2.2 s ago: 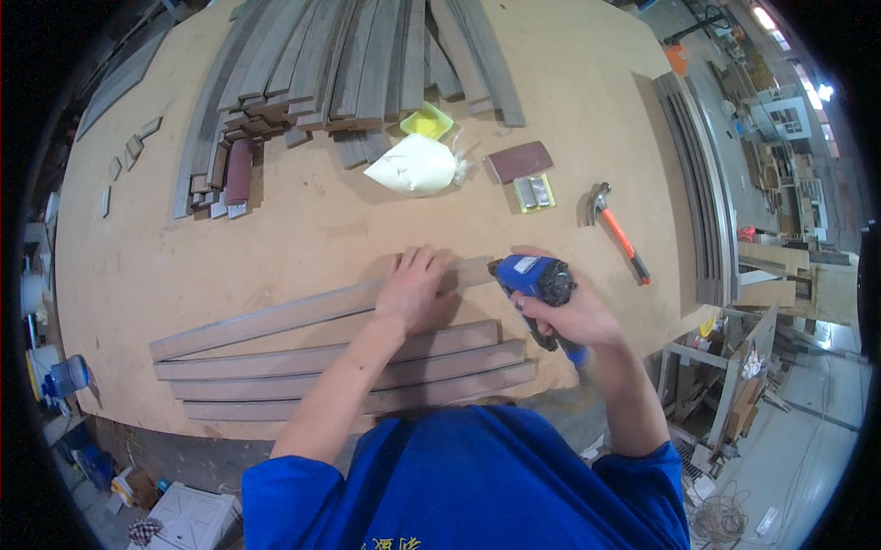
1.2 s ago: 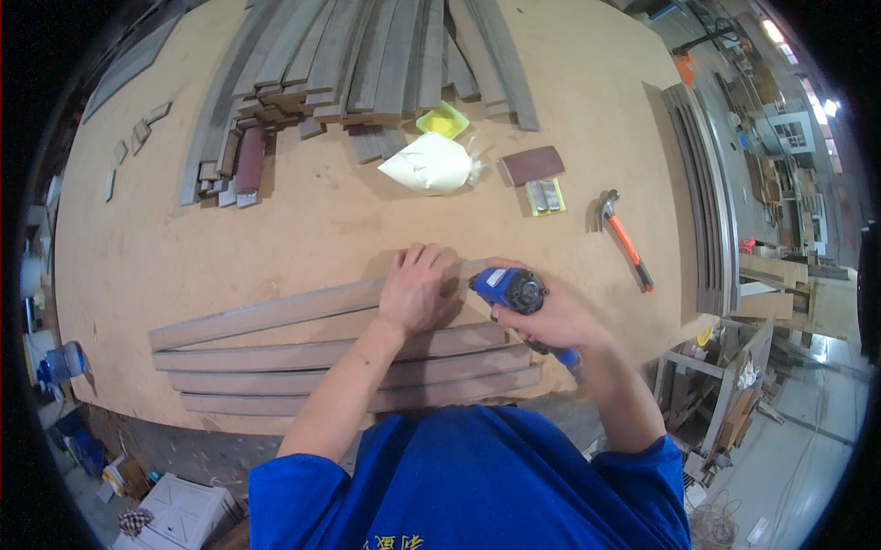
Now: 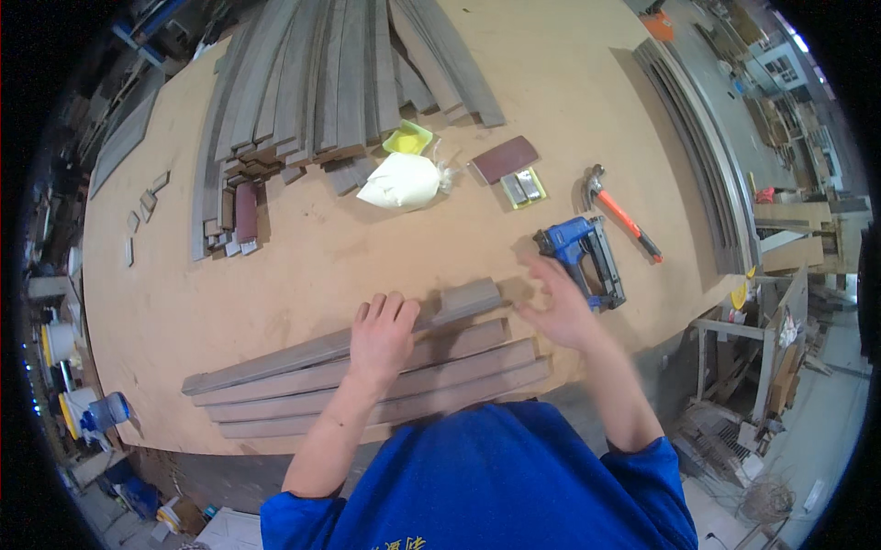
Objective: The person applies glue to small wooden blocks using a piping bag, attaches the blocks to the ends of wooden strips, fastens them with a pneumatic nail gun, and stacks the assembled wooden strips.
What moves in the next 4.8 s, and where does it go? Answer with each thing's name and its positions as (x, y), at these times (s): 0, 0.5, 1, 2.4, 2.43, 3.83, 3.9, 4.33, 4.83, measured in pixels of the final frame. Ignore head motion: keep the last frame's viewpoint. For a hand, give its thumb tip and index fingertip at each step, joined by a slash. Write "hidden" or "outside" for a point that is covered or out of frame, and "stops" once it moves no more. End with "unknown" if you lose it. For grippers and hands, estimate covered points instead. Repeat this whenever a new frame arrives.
wooden strip with end blocks: (341, 344) (373, 360) (332, 363) (295, 399) (294, 395) (334, 357) stops
wooden strip with end blocks: (339, 374) (339, 374) (339, 374) (326, 386) (325, 383) (355, 318) (355, 318) (355, 318) hidden
wooden strip with end blocks: (390, 386) (390, 386) (390, 386) (390, 386) (390, 386) (390, 386) (390, 386) (371, 362) (347, 299)
left hand: (408, 330)/(411, 314) (396, 350)/(385, 328) (378, 344)/(366, 322) (201, 393)/(196, 385) (201, 393)/(196, 385) (203, 359)/(186, 346) (208, 374)/(193, 363) (205, 392)/(206, 398) (193, 351)/(179, 330)
right hand: (520, 308)/(521, 261) (495, 314)/(494, 302) (510, 296)/(512, 269) (512, 329)/(518, 306) (510, 328)/(515, 305) (535, 306)/(549, 285) (535, 321)/(548, 303) (532, 334)/(544, 328) (529, 285)/(538, 269)

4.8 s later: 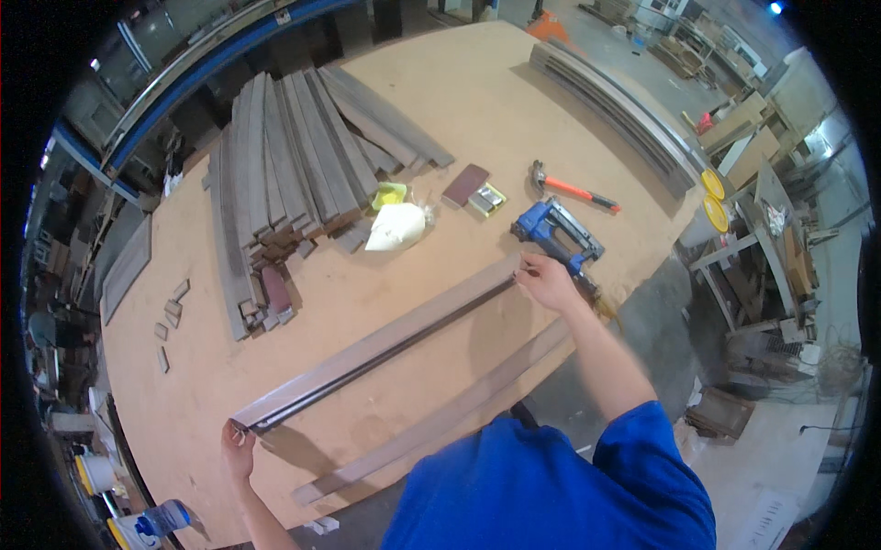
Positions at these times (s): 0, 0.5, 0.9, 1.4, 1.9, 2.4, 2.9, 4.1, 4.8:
wooden strip with end blocks: (438, 422) (438, 422) (438, 422) (426, 393) (384, 336) (381, 346) (383, 345) (386, 344) (408, 330)
left hand: (249, 435)/(230, 419) (250, 434)/(230, 414) (250, 431)/(229, 418) (263, 467)/(259, 468) (234, 431)/(223, 428) (255, 431)/(243, 425) (254, 433)/(243, 429) (249, 439)/(240, 424) (234, 427)/(240, 423)
right hand: (522, 270)/(524, 257) (520, 273)/(527, 251) (532, 274)/(537, 258) (562, 297)/(563, 293) (530, 260)/(530, 247) (543, 268)/(537, 245) (546, 266)/(540, 240) (514, 257)/(513, 265) (516, 260)/(521, 268)

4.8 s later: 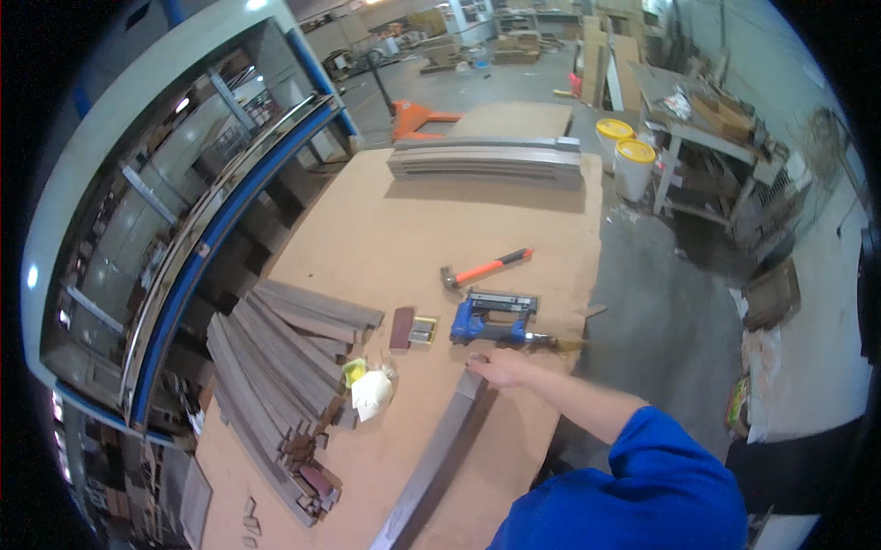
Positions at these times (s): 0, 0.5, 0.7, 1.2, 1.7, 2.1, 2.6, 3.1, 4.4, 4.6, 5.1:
wooden strip with end blocks: (435, 458) (542, 397) (589, 357) (604, 254) (550, 232) (536, 233) (543, 227) (528, 200) (483, 154) (481, 152) (489, 157)
left hand: outside (326, 468)/(334, 466) (390, 369)/(394, 370) (480, 229)/(473, 241) (438, 223)/(436, 234) (424, 230)/(418, 245) (427, 222)/(426, 234) (409, 183)/(405, 191) (469, 178)/(475, 178) (469, 176)/(475, 177) (476, 175)/(481, 176)
right hand: (466, 364)/(483, 362) (678, 303)/(668, 309) (728, 314)/(717, 320) (732, 262)/(726, 270) (680, 224)/(678, 234) (668, 216)/(669, 214) (677, 228)/(663, 211) (677, 208)/(664, 191) (578, 170)/(569, 156) (565, 164)/(557, 151) (567, 165)/(558, 143)

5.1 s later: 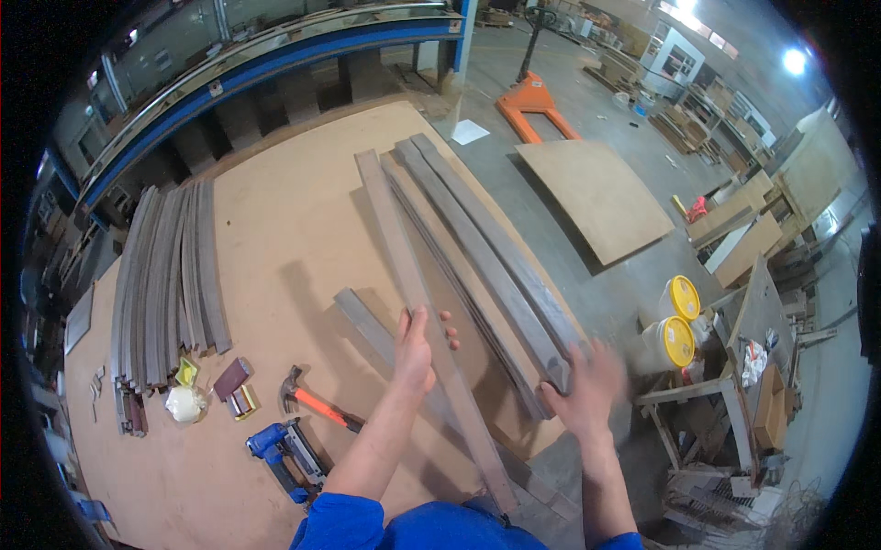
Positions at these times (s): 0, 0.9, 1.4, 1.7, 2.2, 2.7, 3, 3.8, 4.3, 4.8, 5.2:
wooden strip with end blocks: (435, 401) (435, 401) (435, 401) (435, 401) (435, 401) (439, 402) (434, 393) (497, 266) (502, 236) (528, 250) (532, 264)
wooden strip with end blocks: (428, 322) (456, 305) (473, 304) (476, 292) (472, 293) (476, 286) stops
left hand: (420, 306)/(431, 307) (434, 261)/(445, 265) (445, 263)/(441, 256) (454, 268)/(440, 255) (470, 288)/(448, 267) (421, 385)/(410, 368) (427, 391)/(411, 375) (490, 248)/(489, 242) (510, 264)/(504, 251) (416, 339)/(413, 328) (423, 379)/(423, 371)
right hand: (554, 384)/(577, 349) (546, 479)/(554, 451) (558, 442)/(556, 430) (560, 428)/(566, 415) (548, 424)/(565, 408) (540, 516)/(553, 488) (526, 504)/(536, 481) (568, 444)/(584, 416) (570, 373)/(580, 346) (582, 397)/(599, 362) (582, 395)/(600, 362)

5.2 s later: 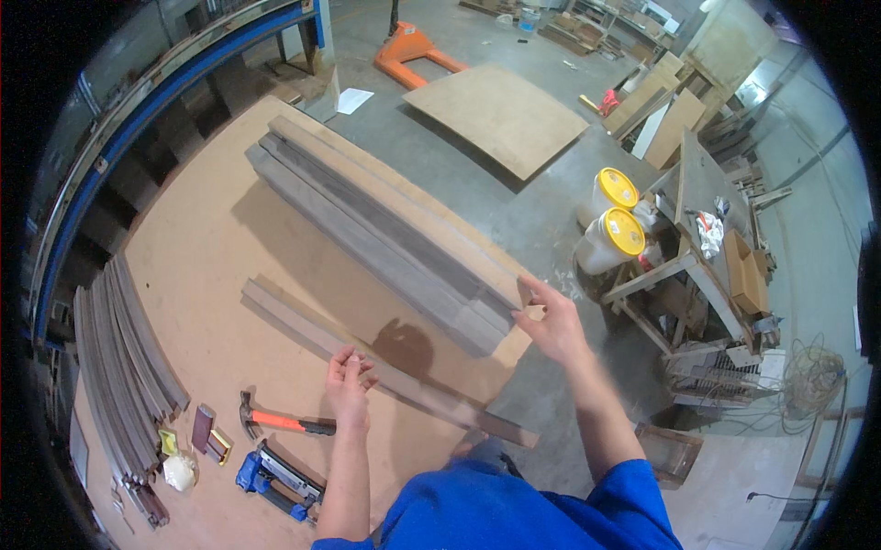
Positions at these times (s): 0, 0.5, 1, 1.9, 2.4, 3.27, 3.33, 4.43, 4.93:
wooden strip with end blocks: (383, 373) (372, 365) (352, 323) (369, 225) (400, 230) (413, 236) (413, 236) hidden hidden
left hand: (353, 357)/(352, 349) (347, 376)/(334, 367) (342, 313)/(349, 302) (370, 242)/(344, 225) (432, 286)/(402, 257) (491, 332)/(454, 301) (490, 335)/(454, 307) outside/(561, 549) outside
right hand: (516, 317)/(523, 278) (513, 448)/(516, 420) (513, 432)/(523, 396) (505, 343)/(509, 316) (503, 341)/(510, 325) (513, 312)/(501, 282) (514, 316)/(501, 287) outside unknown

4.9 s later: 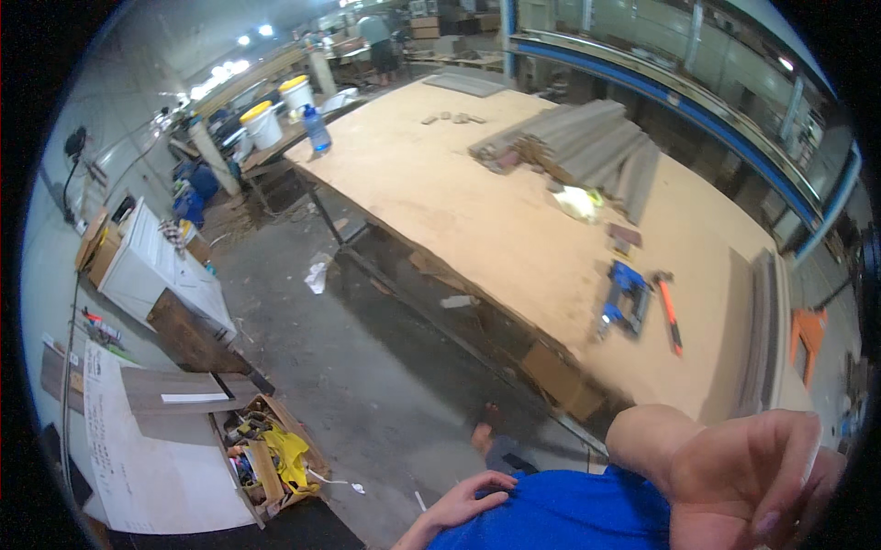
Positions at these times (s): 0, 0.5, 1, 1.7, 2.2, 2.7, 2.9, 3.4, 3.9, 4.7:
bunch of plain gray wooden strips: hidden hidden hidden (585, 138) (526, 188) (518, 214) (497, 254) (490, 247) (467, 255) (480, 243)
left hand: (505, 496)/(513, 485) (481, 362)/(492, 357) (467, 258)/(477, 265) (459, 221)/(461, 216) (492, 202)/(496, 215) (413, 224)/(425, 219) (411, 225)/(431, 217) (418, 223)/(435, 214) (408, 228)/(424, 220) (444, 221)/(455, 202)

